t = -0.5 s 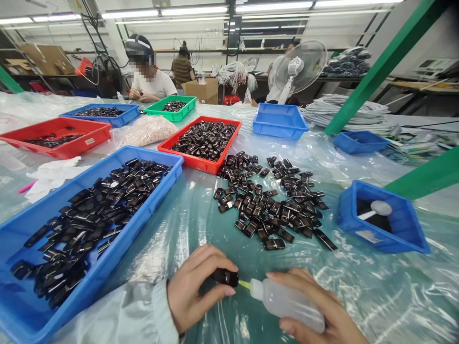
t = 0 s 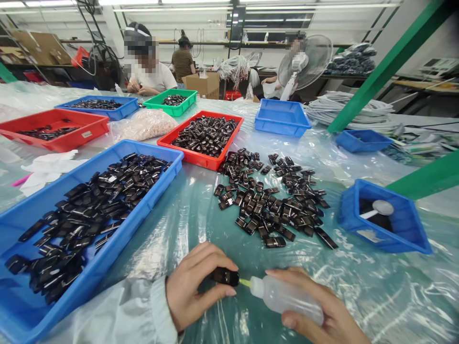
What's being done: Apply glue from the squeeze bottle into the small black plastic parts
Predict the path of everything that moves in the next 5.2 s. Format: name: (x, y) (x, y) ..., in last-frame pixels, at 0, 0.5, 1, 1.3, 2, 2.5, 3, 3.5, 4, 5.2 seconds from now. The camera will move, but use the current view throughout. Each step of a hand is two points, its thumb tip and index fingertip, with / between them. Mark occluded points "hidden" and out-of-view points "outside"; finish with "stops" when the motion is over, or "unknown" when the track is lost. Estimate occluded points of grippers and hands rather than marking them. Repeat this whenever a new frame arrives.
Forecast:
translucent glue squeeze bottle: (288, 299) (289, 299) (290, 299) (289, 299) (292, 293) (291, 291) (293, 293) (297, 260) (292, 259) (292, 259)
small black plastic part: (226, 277) (227, 280) (229, 283) (227, 279) (230, 269) (230, 270) (228, 268) (217, 245) (220, 247) (235, 286)
left hand: (238, 290)/(239, 272) (238, 292)/(241, 274) (239, 295)/(243, 277) (237, 290)/(242, 267) (225, 271)/(239, 257) (227, 274)/(239, 262) (225, 270)/(237, 258) (215, 247)/(224, 238) (219, 250)/(226, 241) (230, 285)/(241, 271)
right hand: (276, 307)/(267, 276) (276, 305)/(265, 277) (278, 309)/(267, 280) (278, 311)/(267, 278) (281, 302)/(271, 273) (281, 302)/(270, 273) (282, 300)/(272, 272) (291, 267)/(291, 249) unknown

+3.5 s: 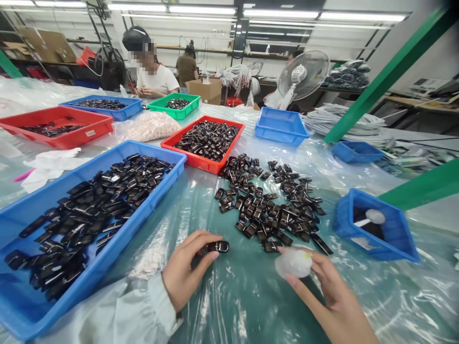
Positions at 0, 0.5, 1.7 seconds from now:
small black plastic part: (217, 247) (220, 249) (236, 285)
left hand: (216, 248)/(224, 240) (219, 251)/(226, 243) (230, 285)/(242, 272)

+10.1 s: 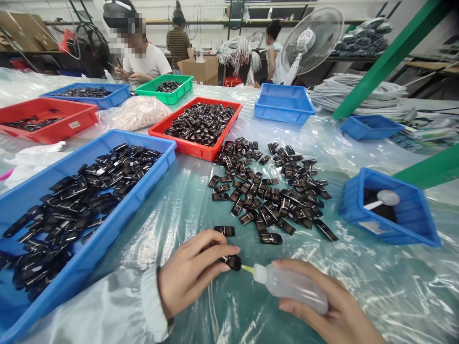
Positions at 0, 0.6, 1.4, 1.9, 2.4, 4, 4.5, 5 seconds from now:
translucent glue squeeze bottle: (291, 286) (295, 285) (303, 250) (303, 250) (303, 250) (303, 250) (298, 252) (297, 255)
small black plastic part: (232, 261) (225, 251) (207, 238) (214, 251) (220, 267) hidden hidden hidden
small black plastic part: (224, 230) (224, 230) (224, 230) (224, 230) (224, 230) (224, 230) (223, 236) (208, 245)
left hand: (226, 263)/(241, 251) (218, 253)/(233, 241) (206, 243)/(216, 229) (211, 248)/(227, 250) (218, 256)/(227, 279) (167, 208)/(161, 178) (219, 237)/(222, 235) (214, 233)/(218, 236)
right hand: (279, 293)/(272, 268) (283, 289)/(278, 267) (310, 274)/(329, 266) (238, 257)/(229, 263) (243, 267)/(242, 275) unknown

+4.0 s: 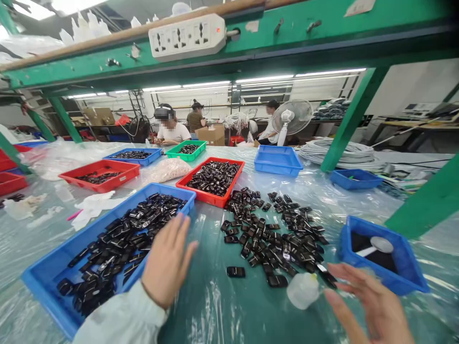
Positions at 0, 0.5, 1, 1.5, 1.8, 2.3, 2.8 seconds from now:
translucent glue squeeze bottle: (303, 290) (301, 292) (299, 294) stops
small black plastic part: (236, 272) (235, 276) (223, 279) (224, 278) (221, 280) (217, 283) hidden
left hand: (196, 242)/(190, 220) (232, 275)/(234, 274) (228, 265)/(231, 272) (225, 277)/(225, 277) (211, 280)/(216, 281) (213, 282)/(219, 283) (224, 297)/(219, 307)

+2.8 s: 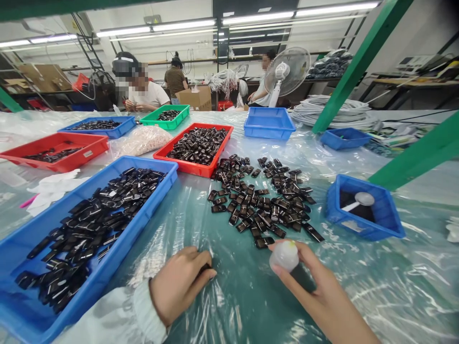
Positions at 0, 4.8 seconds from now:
left hand: (212, 266)/(207, 275) (219, 276)/(229, 268)

